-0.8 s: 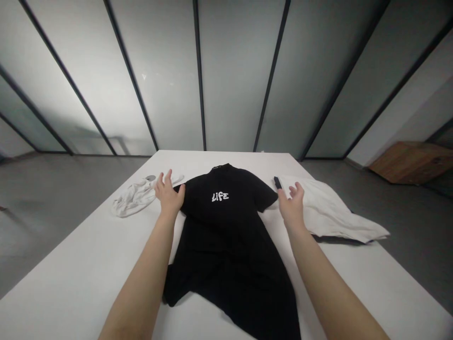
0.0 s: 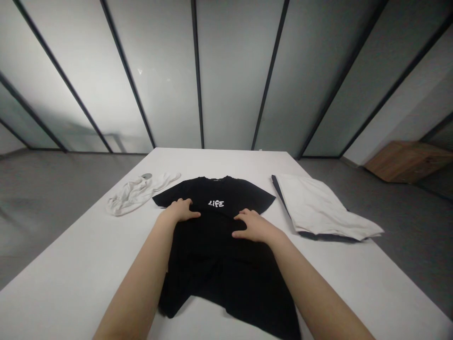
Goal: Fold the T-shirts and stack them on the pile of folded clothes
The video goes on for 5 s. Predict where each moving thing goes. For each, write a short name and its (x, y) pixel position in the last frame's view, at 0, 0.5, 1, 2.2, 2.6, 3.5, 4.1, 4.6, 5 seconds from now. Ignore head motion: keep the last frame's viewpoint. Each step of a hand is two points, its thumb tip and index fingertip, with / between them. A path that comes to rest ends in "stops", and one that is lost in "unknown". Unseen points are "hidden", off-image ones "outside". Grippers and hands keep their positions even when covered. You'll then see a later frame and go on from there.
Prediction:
black T-shirt with white lettering: (219, 241) (219, 241) (219, 239) (220, 239) (219, 237) (223, 229) (222, 241) (224, 254) (221, 246)
left hand: (199, 215)/(191, 204) (188, 204)/(178, 199) (195, 207)/(183, 197) (180, 197)/(174, 193) (174, 198)/(170, 191) (203, 187)/(198, 182) (207, 210)/(204, 200) (223, 230)/(213, 213) (210, 195)/(205, 187)
right hand: (233, 236)/(232, 220) (258, 209)/(258, 209) (264, 202)/(270, 191) (232, 210)/(241, 197) (241, 191)/(246, 188) (243, 188)/(248, 184) (238, 205)/(241, 199) (232, 222)/(237, 207) (229, 194)/(230, 187)

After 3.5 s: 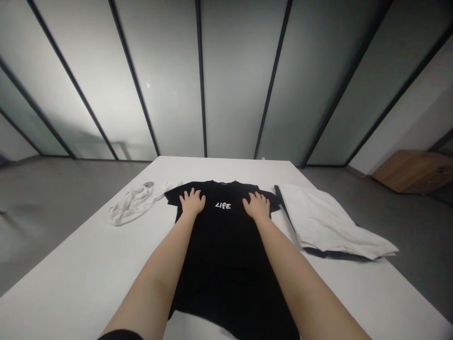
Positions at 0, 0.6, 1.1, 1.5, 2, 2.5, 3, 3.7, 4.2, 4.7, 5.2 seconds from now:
black T-shirt with white lettering: (224, 242) (222, 255) (224, 270) (222, 261) (220, 261) (220, 262) (219, 263) (220, 254) stops
left hand: (204, 196)/(199, 192) (207, 221)/(205, 210) (223, 244)/(214, 225) (211, 205)/(206, 196) (194, 205)/(190, 199) (193, 207)/(188, 200) (184, 205)/(178, 200) (201, 200)/(193, 194) (190, 209)/(186, 201) (210, 248)/(205, 229) (216, 224)/(210, 211)
right hand: (245, 199)/(250, 194) (240, 217)/(243, 210) (233, 235)/(238, 219) (230, 205)/(231, 197) (249, 206)/(251, 202) (257, 205)/(265, 202) (257, 214)/(268, 206) (239, 204)/(246, 196) (248, 210)/(250, 203) (227, 255)/(236, 235) (230, 226)/(236, 213)

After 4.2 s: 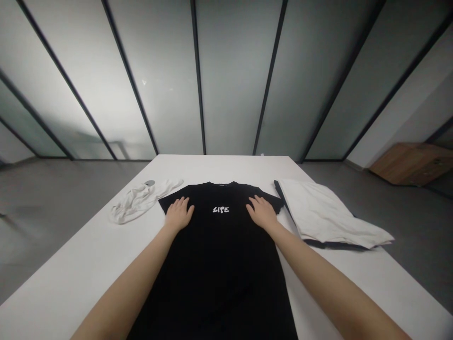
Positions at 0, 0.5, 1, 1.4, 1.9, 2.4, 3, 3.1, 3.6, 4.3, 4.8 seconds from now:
black T-shirt with white lettering: (222, 247) (222, 247) (221, 244) (223, 236) (224, 229) (222, 232) (223, 223) (223, 218) (224, 214) (224, 233) (224, 233)
left hand: (192, 206)/(187, 198) (213, 242)/(207, 224) (218, 219)/(212, 206) (218, 203)/(213, 194) (214, 195)/(210, 189) (186, 229)/(188, 219) (181, 226)/(185, 221) (183, 217)/(186, 213) (187, 232)/(183, 217) (176, 254)/(180, 253) (179, 282)/(189, 261)
right hand: (248, 205)/(250, 198) (230, 248)/(238, 229) (231, 220)/(237, 208) (231, 204)/(238, 194) (233, 196)/(235, 189) (247, 221)/(247, 210) (260, 230)/(258, 228) (259, 221)/(258, 219) (266, 233)/(270, 219) (285, 258)/(279, 255) (295, 296)/(272, 270)

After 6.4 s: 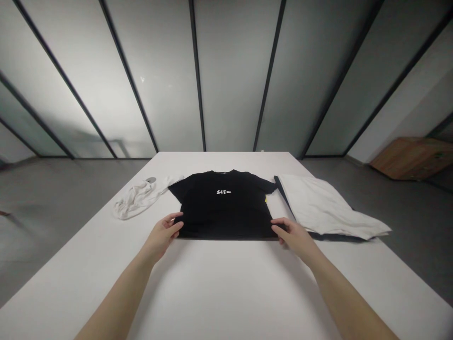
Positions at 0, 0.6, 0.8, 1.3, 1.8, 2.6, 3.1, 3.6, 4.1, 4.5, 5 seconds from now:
black T-shirt with white lettering: (224, 208) (224, 210) (224, 210) (224, 211) (224, 215) (227, 227) (225, 186) (226, 186) (226, 203) (226, 212) (223, 162)
left hand: (185, 223)/(184, 215) (187, 232)/(180, 226) (182, 237)/(179, 231) (152, 232)/(158, 220) (161, 241)/(157, 247) (203, 238)/(204, 242) (202, 188)/(206, 184) (197, 195)/(201, 187) (174, 224)/(182, 216) (177, 235)/(183, 235) (177, 174)/(180, 159)
right hand: (271, 227)/(270, 224) (272, 234)/(272, 226) (272, 229)/(274, 228) (306, 219)/(309, 222) (294, 233)/(292, 233) (256, 237)/(257, 222) (248, 188)/(249, 185) (264, 198)/(258, 190) (278, 233)/(270, 232) (273, 238)/(270, 241) (276, 173)/(274, 171)

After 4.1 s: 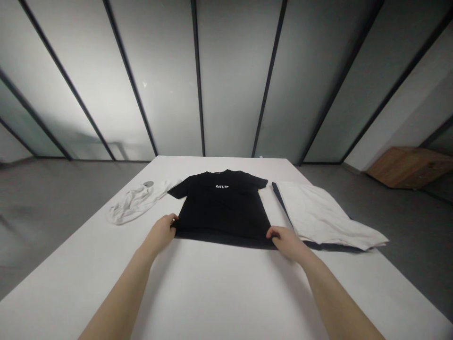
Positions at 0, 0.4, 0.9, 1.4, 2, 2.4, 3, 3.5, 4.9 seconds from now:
black T-shirt with white lettering: (223, 209) (223, 219) (221, 168) (223, 203) (225, 218) (225, 217) (226, 218) (227, 221) (227, 245)
left hand: (169, 229)/(178, 222) (172, 242)/(178, 242) (175, 178)/(178, 164) (168, 226)/(175, 220) (185, 250)/(177, 261) (198, 244)/(205, 234) (205, 262)/(203, 231) (204, 274)/(200, 234) (213, 210)/(207, 207)
right hand: (275, 240)/(267, 240) (270, 246)/(267, 249) (274, 179)/(271, 178) (273, 236)/(264, 228) (271, 242)/(284, 260) (250, 245)/(247, 229) (242, 241)/(239, 225) (208, 250)/(200, 234) (236, 220)/(239, 209)

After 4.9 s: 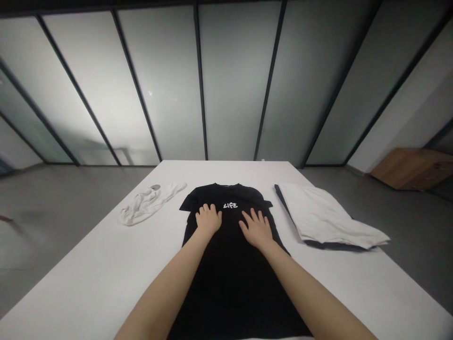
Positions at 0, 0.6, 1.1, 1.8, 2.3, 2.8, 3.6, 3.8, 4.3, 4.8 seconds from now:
black T-shirt with white lettering: (232, 246) (234, 248) (236, 260) (233, 256) (233, 257) (234, 258) (233, 259) (230, 261) stops
left hand: (219, 212)/(213, 209) (218, 218)/(212, 210) (227, 232)/(223, 222) (187, 205)/(185, 201) (184, 203)/(183, 203) (176, 200)/(172, 196) (219, 217)/(218, 210) (215, 219)/(213, 211) (205, 214)/(200, 206) (188, 205)/(182, 204)
right hand: (240, 221)/(243, 211) (251, 219)/(256, 210) (244, 234)/(247, 223) (266, 204)/(262, 200) (270, 204)/(270, 206) (281, 201)/(276, 195) (245, 216)/(243, 210) (237, 225)/(237, 215) (248, 212)/(252, 204) (264, 204)/(269, 201)

